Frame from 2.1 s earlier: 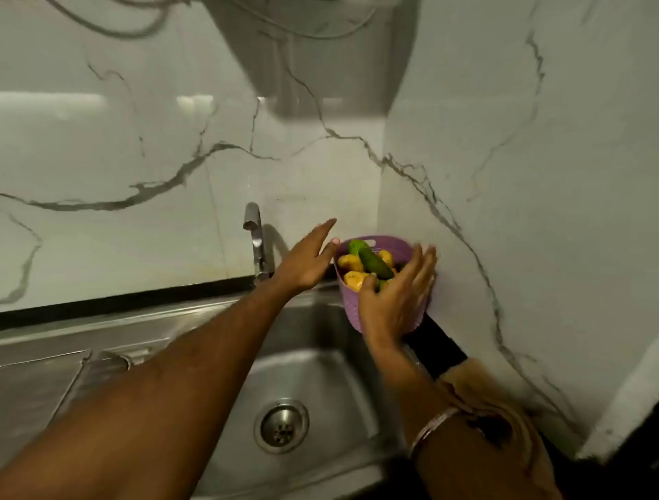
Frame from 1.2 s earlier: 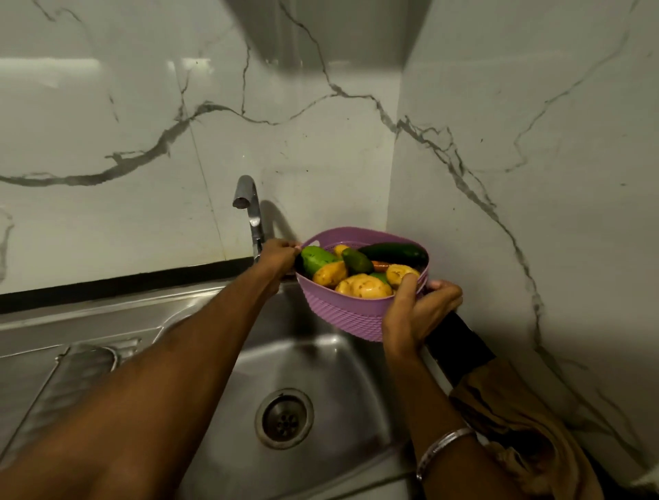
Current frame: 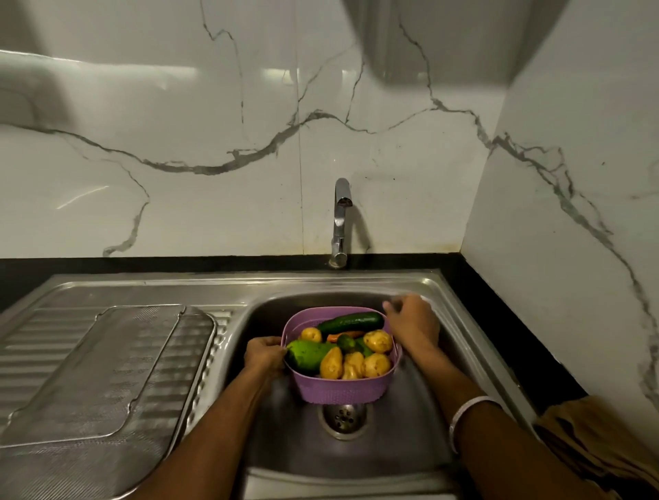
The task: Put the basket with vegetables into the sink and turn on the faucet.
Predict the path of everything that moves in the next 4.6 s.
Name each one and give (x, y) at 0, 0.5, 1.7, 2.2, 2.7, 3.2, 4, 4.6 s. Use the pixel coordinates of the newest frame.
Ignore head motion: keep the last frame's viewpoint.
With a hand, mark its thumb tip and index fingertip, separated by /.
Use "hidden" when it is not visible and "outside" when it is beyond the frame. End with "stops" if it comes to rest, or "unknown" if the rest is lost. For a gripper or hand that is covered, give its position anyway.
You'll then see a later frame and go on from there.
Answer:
steel mesh tray: (101, 392) (101, 392) (101, 392) (101, 392) (101, 392) (101, 392) (148, 360) (143, 333)
left hand: (287, 358)/(291, 347) (287, 353)/(300, 342) (298, 350)/(308, 340) (298, 350)/(307, 339) (299, 350)/(306, 342) (158, 273)/(163, 264) (77, 343)/(76, 321) (32, 356)/(62, 348)
right hand: (385, 303)/(391, 303) (340, 193)/(345, 209) (334, 256)/(338, 249) (333, 255)/(344, 250) (351, 305)/(349, 306) (232, 314)/(247, 299) (233, 337)/(232, 313) (234, 322)/(217, 300)

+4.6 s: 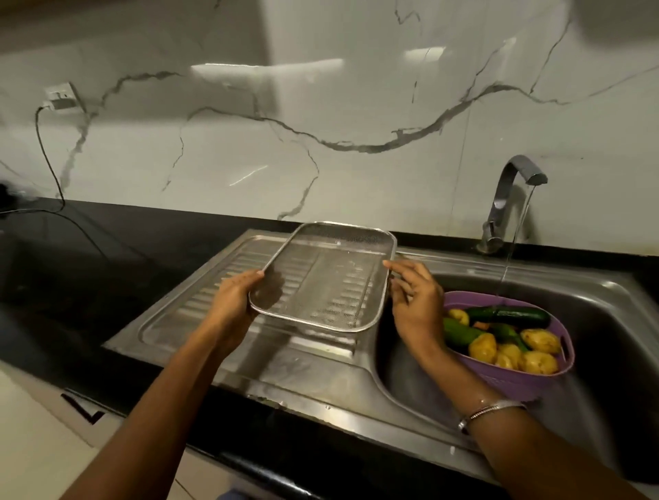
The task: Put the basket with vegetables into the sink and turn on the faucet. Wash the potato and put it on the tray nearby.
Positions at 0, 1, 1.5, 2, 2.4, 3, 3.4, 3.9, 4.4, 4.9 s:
purple plastic vegetable basket: (507, 345) (494, 341) stops
steel mesh tray: (325, 276) (304, 303) stops
yellow potato: (483, 347) (485, 346) (484, 347) (483, 349) (483, 347) (485, 346) (497, 286) (495, 294) (505, 300) (501, 300)
left hand: (259, 277)/(273, 276) (442, 315)/(447, 326) (441, 329)/(453, 323) (434, 334)/(451, 326) (450, 311)/(422, 294) (452, 318)/(450, 304) (486, 284)/(491, 271) (497, 290)/(492, 275) (498, 293)/(502, 279) (498, 293)/(504, 278)
right hand: (394, 282)/(384, 260) (523, 251)/(529, 242) (488, 238)/(488, 235) (489, 241)/(489, 234) (517, 265)/(522, 252) (477, 361)/(488, 329) (489, 303)/(495, 274) (502, 279)/(494, 279) (508, 277)/(503, 275) (507, 279)/(499, 277)

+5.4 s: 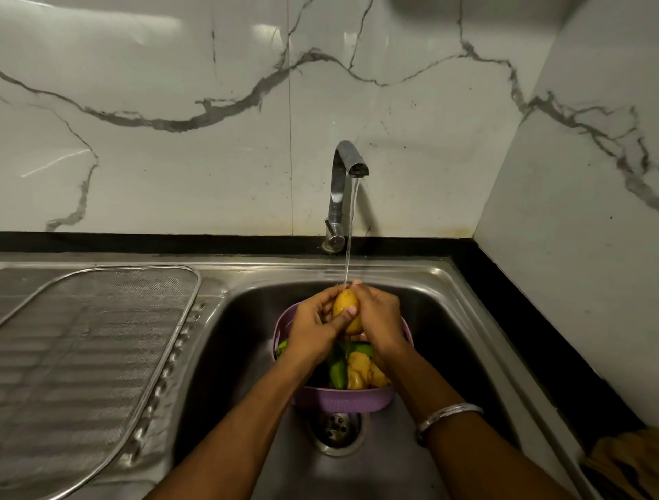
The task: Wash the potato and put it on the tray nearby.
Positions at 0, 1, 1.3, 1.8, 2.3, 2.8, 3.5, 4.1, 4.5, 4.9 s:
left hand: (348, 312)/(345, 287) (334, 304)/(338, 292) (336, 304)/(338, 291) (344, 312)/(337, 282) (349, 321)/(350, 302) (346, 324)/(347, 301) (349, 325)/(346, 301) (347, 316)/(350, 306) (350, 320)/(352, 307) (345, 315)/(349, 303)

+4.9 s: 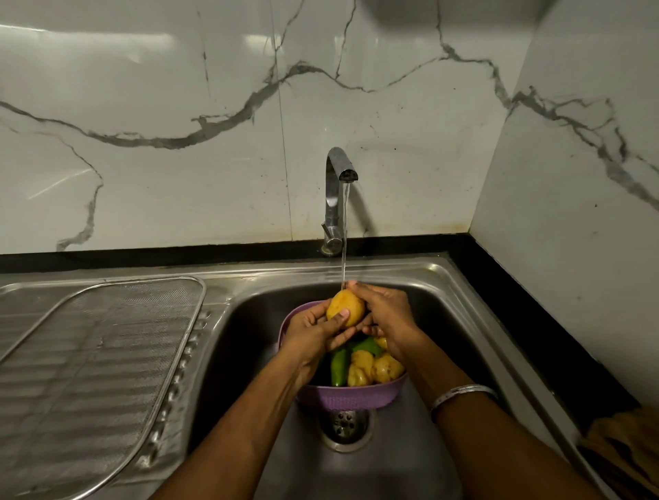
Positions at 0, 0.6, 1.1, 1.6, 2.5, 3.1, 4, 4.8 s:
left hand: (346, 314)/(349, 303) (343, 308)/(349, 309) (340, 309)/(349, 303) (335, 308)/(346, 301) (338, 304)/(347, 303) (342, 297)/(342, 310) (335, 303)/(340, 309) (331, 300)/(343, 295)
right hand: (351, 282)/(346, 287) (351, 282)/(343, 293) (354, 284)/(346, 282) (355, 286)/(344, 280) (350, 287)/(344, 288) (347, 295)/(340, 288) (345, 295)/(339, 286) (350, 291)/(340, 288)

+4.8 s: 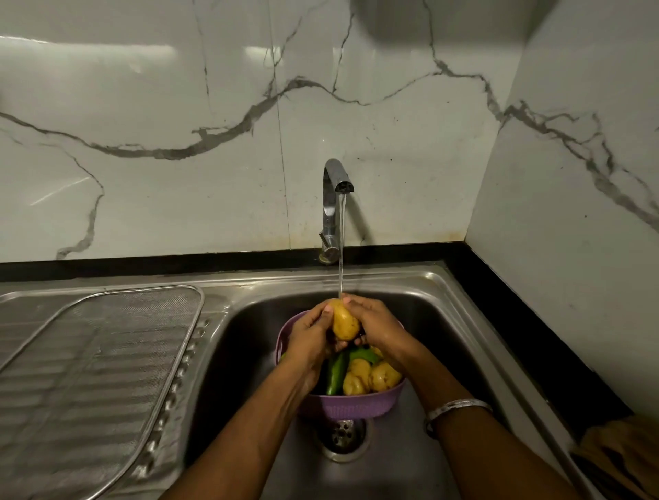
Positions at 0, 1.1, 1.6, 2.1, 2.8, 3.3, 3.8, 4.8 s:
yellow potato: (343, 320) (335, 310) (344, 307) (332, 309) (341, 306) (347, 306) (348, 301) (343, 308)
left hand: (329, 308)/(340, 304) (323, 302)/(331, 304) (344, 301)/(336, 312) (317, 303)/(330, 308) (327, 300)/(342, 301) (336, 298)/(348, 292) (336, 291)/(352, 309) (322, 300)/(341, 313)
right hand: (347, 300)/(337, 297) (344, 300)/(333, 298) (356, 284)/(342, 296) (329, 302)/(326, 288) (351, 287)/(344, 291) (357, 290)/(354, 298) (358, 277)/(353, 289) (332, 309)/(340, 288)

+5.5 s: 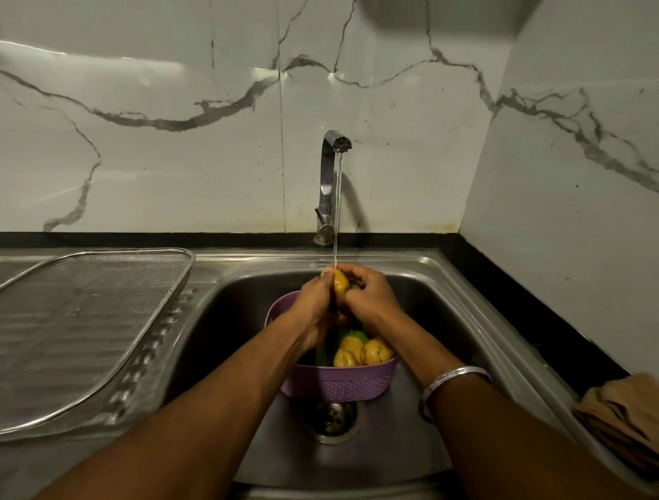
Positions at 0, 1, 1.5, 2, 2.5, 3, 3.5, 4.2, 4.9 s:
left hand: (329, 271)/(350, 277) (323, 267)/(329, 277) (330, 272)/(335, 268) (317, 274)/(336, 279) (319, 272)/(334, 266) (339, 291)/(334, 263) (327, 283)/(333, 284) (331, 277)/(325, 269) (335, 284)/(335, 266)
right hand: (339, 298)/(333, 264) (326, 327)/(331, 260) (336, 322)/(333, 279) (358, 289)/(341, 280) (327, 263)/(339, 264) (341, 267)/(339, 268) (335, 275)/(333, 273) (339, 261)/(335, 267) (338, 270)/(338, 275)

